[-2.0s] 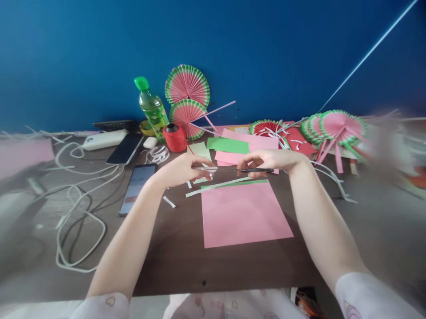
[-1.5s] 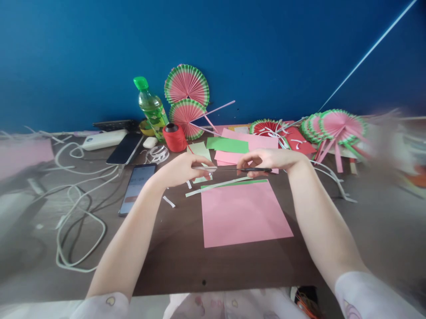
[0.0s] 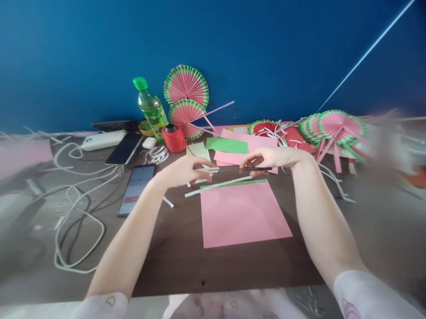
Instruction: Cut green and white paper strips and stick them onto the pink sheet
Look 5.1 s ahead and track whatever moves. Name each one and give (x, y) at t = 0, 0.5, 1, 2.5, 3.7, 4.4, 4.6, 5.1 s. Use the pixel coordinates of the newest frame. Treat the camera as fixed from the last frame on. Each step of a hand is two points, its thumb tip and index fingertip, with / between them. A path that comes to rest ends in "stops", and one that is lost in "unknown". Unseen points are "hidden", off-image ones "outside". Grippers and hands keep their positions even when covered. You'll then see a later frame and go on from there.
white tape roll: (206, 170) (195, 166) (207, 149) (210, 152) (208, 159) (212, 157) (210, 155) (181, 163)
black-handled scissors: (242, 169) (260, 148) stops
left hand: (212, 178)/(217, 170) (205, 157)/(207, 152) (212, 154)/(207, 140) (211, 156)/(219, 151) (212, 156)/(213, 152) (217, 163)/(224, 159) (211, 161)/(217, 159) (193, 164)/(189, 162)
right hand: (249, 175)/(238, 172) (261, 154)/(258, 152) (226, 143)/(219, 138) (218, 150)/(217, 153) (213, 162)/(218, 165) (222, 151)/(224, 153) (232, 146)/(235, 148) (243, 148)/(243, 140)

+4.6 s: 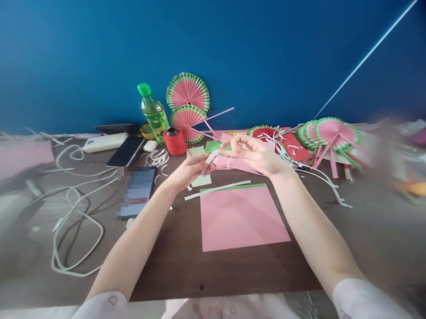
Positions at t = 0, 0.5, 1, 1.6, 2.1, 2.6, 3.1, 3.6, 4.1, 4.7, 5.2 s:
white tape roll: (210, 159) (181, 167) (178, 170) stops
pale green paper strip: (218, 188) (218, 188) (221, 185) (202, 178) (204, 182) (204, 182) (204, 182) (204, 182) (205, 182) (206, 183) (206, 185)
left hand: (211, 165)/(217, 163) (193, 167)/(190, 165) (221, 180)/(224, 182) (218, 164)/(220, 166) (220, 165)/(223, 162) (222, 165)/(225, 161) (221, 166)/(226, 161) (223, 165)/(227, 160) (220, 161)/(226, 158) (220, 163)/(224, 152) (222, 165)/(225, 155)
right hand: (231, 150)/(234, 153) (242, 153)/(243, 145) (241, 183)/(232, 166) (230, 139)/(236, 136) (220, 153)/(228, 148) (219, 154)/(227, 150) (220, 153)/(227, 150) (219, 154)/(226, 151) (223, 148)/(224, 149) (224, 147)/(224, 149) (222, 149)/(222, 150)

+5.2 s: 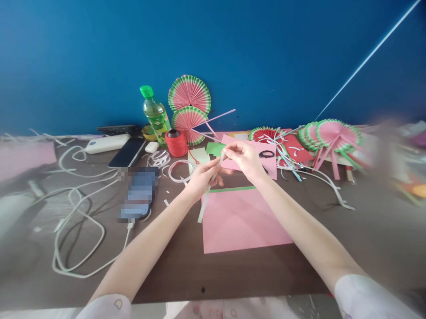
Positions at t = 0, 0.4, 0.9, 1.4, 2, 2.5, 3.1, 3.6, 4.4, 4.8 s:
pale green paper strip: (209, 186) (210, 188) (207, 192) (205, 194) (211, 194) (208, 199) (210, 200) (210, 201) (207, 189) (206, 191)
left hand: (224, 166)/(227, 156) (222, 168)/(226, 160) (224, 171)/(224, 176) (224, 171)/(224, 176) (223, 169)/(223, 172) (216, 175)/(223, 175) (216, 177)/(222, 178) (216, 177)/(224, 178) (208, 165)/(210, 167) (209, 167)/(212, 174)
right hand: (224, 150)/(224, 151) (222, 154)/(224, 153) (227, 160)/(228, 155) (228, 161)/(229, 158) (223, 167)/(218, 167) (223, 170)/(217, 170) (222, 172)/(217, 173) (223, 172)/(216, 173) (245, 154)/(244, 157) (238, 159)/(233, 152)

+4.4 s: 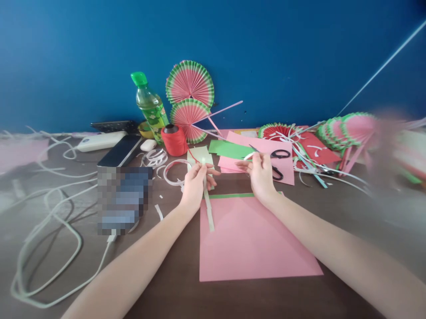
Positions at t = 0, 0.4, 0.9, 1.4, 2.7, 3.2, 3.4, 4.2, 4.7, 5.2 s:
pale green paper strip: (206, 195) (205, 197) (212, 192) (236, 193) (219, 174) (216, 171) (216, 170) (212, 181) (211, 167) (223, 170)
left hand: (208, 166)/(211, 168) (210, 168)/(213, 176) (220, 169)/(225, 175) (232, 182)/(237, 182) (219, 173)/(221, 177) (220, 176)/(224, 179) (220, 177)/(225, 179) (212, 171)/(216, 174) (208, 167)/(210, 167) (221, 174)/(215, 170)
right hand: (255, 152)/(253, 157) (246, 159)/(239, 149) (229, 174)/(220, 174) (230, 169)/(223, 175) (230, 170)/(224, 168) (227, 174)/(218, 172) (227, 175)/(218, 174) (247, 156)/(243, 157) (247, 163)/(246, 154) (224, 180)/(214, 179)

